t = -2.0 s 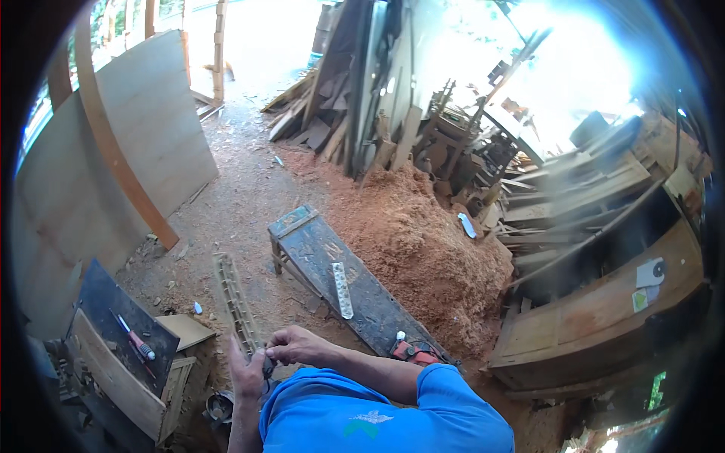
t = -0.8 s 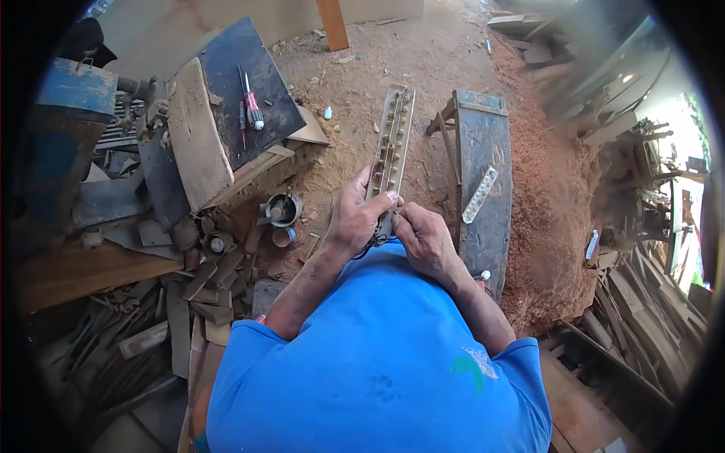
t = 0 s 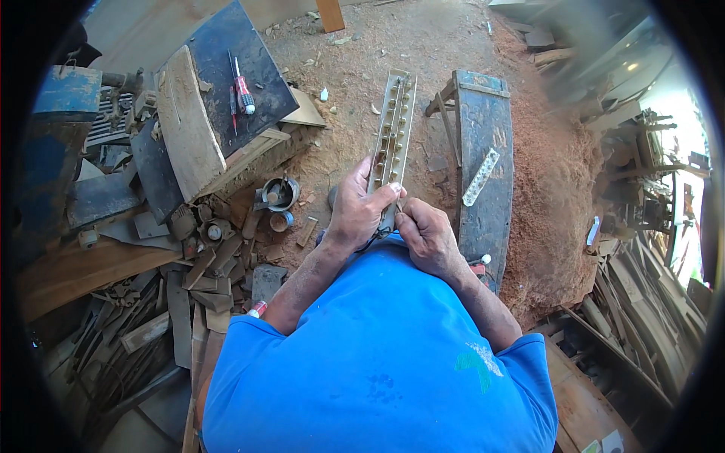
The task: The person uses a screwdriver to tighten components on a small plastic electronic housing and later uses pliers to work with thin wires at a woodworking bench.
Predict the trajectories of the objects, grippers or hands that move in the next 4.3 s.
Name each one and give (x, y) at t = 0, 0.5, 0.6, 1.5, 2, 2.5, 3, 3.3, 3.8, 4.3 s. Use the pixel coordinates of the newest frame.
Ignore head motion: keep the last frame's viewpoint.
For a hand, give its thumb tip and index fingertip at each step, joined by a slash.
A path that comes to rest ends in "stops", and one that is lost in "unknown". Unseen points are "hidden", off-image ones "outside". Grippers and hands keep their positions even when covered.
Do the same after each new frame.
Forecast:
long cream plastic housing with wire: (392, 142) (387, 135) (384, 136) (382, 129) (382, 129) (399, 173) (393, 234) (383, 233) (361, 248) (296, 192)
right hand: (400, 216)/(407, 224) (397, 213)/(406, 221) (396, 211)/(405, 219) (398, 212)/(404, 218) (406, 199)/(403, 192) (407, 199)/(411, 191) (405, 205)/(404, 205) (400, 249)/(386, 229) (384, 243)/(376, 228) (251, 112)/(254, 98)

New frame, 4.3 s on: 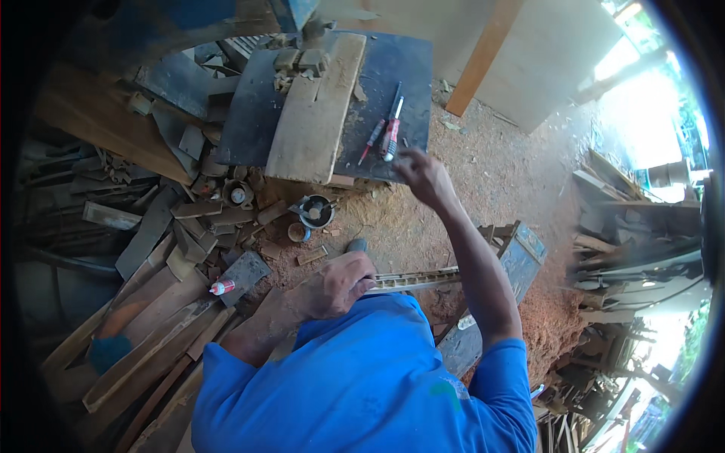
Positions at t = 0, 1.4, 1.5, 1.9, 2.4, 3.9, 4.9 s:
long cream plastic housing with wire: (410, 280) (309, 213) (313, 208) (430, 251) (501, 332) (486, 345) (482, 342)
small thin red screwdriver: (373, 138) hidden hidden (503, 260) (527, 336) (529, 350) (529, 341)
left hand: (372, 286)/(368, 281) (306, 129)/(318, 147) (313, 128)/(334, 145) (455, 207)/(474, 185) (525, 295)/(544, 282) (532, 315)/(551, 304) (532, 303)/(548, 298)
right hand: (397, 169)/(403, 156) (362, 138)/(364, 138) (371, 137)/(368, 134) (517, 279)/(528, 264) (524, 358)/(544, 347) (539, 370)/(543, 352) (533, 363)/(545, 340)

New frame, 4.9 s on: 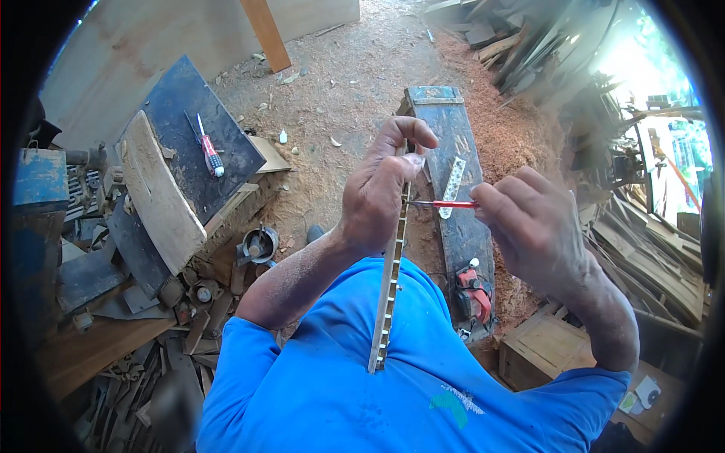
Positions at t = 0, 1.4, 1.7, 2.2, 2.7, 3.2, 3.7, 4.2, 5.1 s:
long cream plastic housing with wire: (393, 258) (261, 262) (213, 266) (213, 250) (313, 237) (343, 233) (340, 238) (355, 251) (367, 264)
small thin red screwdriver: (457, 205) (188, 178) stops
large screwdriver with red and black handle: (208, 147) (204, 142) (208, 141) (301, 115) (441, 187) (464, 186) (460, 182) (470, 185) (496, 186)
left hand: (410, 163)/(431, 138) (235, 212)/(238, 195) (193, 211)/(190, 192) (196, 185)/(187, 154) (297, 142)/(304, 113) (335, 141)/(343, 110) (342, 136)/(349, 109) (360, 145)/(368, 124) (362, 149)/(362, 126)
right hand: (492, 222)/(478, 185) (201, 163)/(200, 140) (211, 160)/(211, 136) (332, 132)/(318, 100) (497, 205)/(479, 169) (514, 204)/(500, 172) (511, 208)/(501, 166) (511, 205)/(494, 163) (525, 216)/(525, 183)

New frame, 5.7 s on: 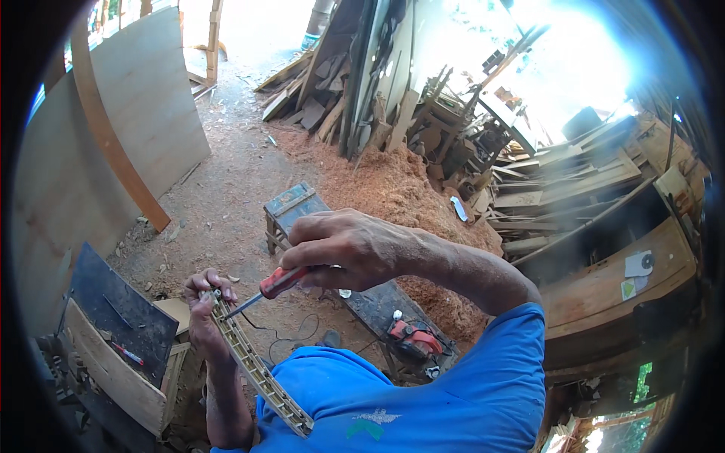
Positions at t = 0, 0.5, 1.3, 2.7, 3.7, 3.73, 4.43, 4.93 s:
long cream plastic housing with wire: (255, 368) (248, 373) (203, 390) (183, 420) (185, 405) (185, 406) (191, 412) (198, 401)
large screwdriver with red and black handle: (272, 287) (258, 293) (192, 275) (141, 312) stops
left hand: (209, 300)/(204, 283) (204, 308)/(199, 292) (157, 348)/(155, 334) (145, 392)/(133, 380) (156, 371)/(136, 324) (157, 371)/(136, 325) (156, 380)/(142, 328) (157, 342)/(157, 315)
right hand: (308, 285)/(293, 269) (296, 286)/(266, 271) (204, 293)/(198, 275) (153, 313)/(154, 301) (160, 369)/(146, 365) (159, 370)/(146, 365) (166, 372)/(155, 371) (138, 337)/(138, 329)

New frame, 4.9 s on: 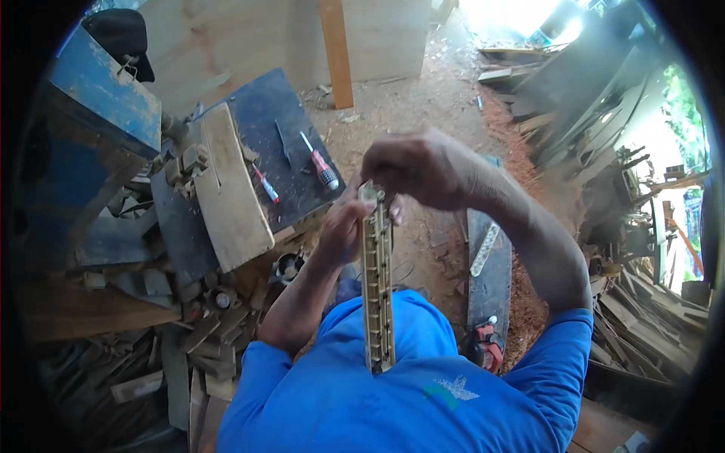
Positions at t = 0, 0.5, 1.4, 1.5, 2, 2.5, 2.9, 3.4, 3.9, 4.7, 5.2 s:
long cream plastic housing with wire: (377, 281) (396, 284) (463, 332) (469, 342) (475, 383) (473, 393) (473, 399) (469, 402) (473, 382) (514, 355) (502, 301)
left hand: (372, 199)/(388, 175) (410, 196)/(416, 187) (503, 256)/(502, 257) (510, 268)/(508, 268) (527, 313)/(526, 312) (526, 331)/(525, 331) (532, 330)/(529, 331) (532, 334)/(525, 332) (530, 304)/(526, 306) (528, 312)/(526, 317) (481, 280)/(491, 268)
right hand: (377, 181)/(378, 174) (434, 185)/(441, 177) (545, 271)/(552, 276) (548, 282)/(555, 288) (560, 323)/(565, 332) (559, 338)/(566, 345) (563, 347)/(567, 346) (562, 343)/(559, 338) (500, 379)/(514, 345) (498, 368)/(512, 351) (507, 307)/(505, 299)

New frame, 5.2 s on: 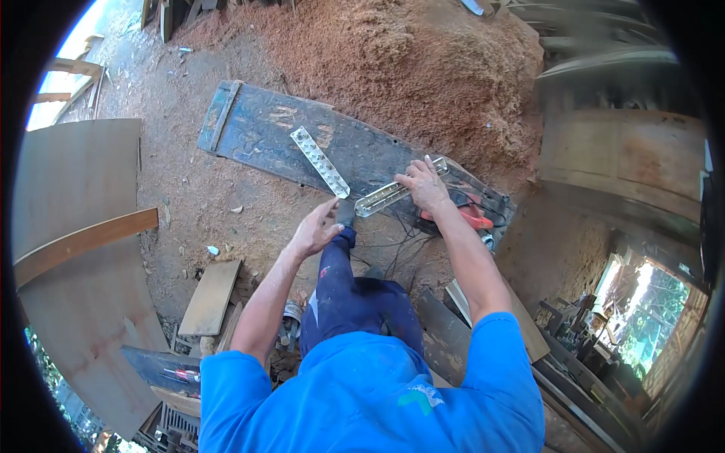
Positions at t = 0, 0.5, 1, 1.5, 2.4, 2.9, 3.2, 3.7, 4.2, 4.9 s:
long cream plastic housing with wire: (397, 190) (391, 175) (398, 178) (398, 178) hidden hidden hidden hidden hidden hidden
left hand: (340, 229)/(335, 198) (332, 265)/(329, 248) (369, 278)/(364, 268) (491, 290)/(488, 280) (524, 222)/(521, 217) (547, 224)/(543, 217) (560, 227)/(556, 220) (621, 349)/(618, 354) (636, 350)/(633, 355) (633, 351)/(629, 354)
right hand: (410, 185)/(399, 180) (399, 172)/(393, 167) (472, 288)/(475, 279) (447, 375)/(446, 371) (550, 311)/(546, 307) (544, 321)/(541, 320) (522, 316)/(519, 315) (562, 316)/(561, 315) (554, 314)/(551, 315) (572, 315)/(570, 315)

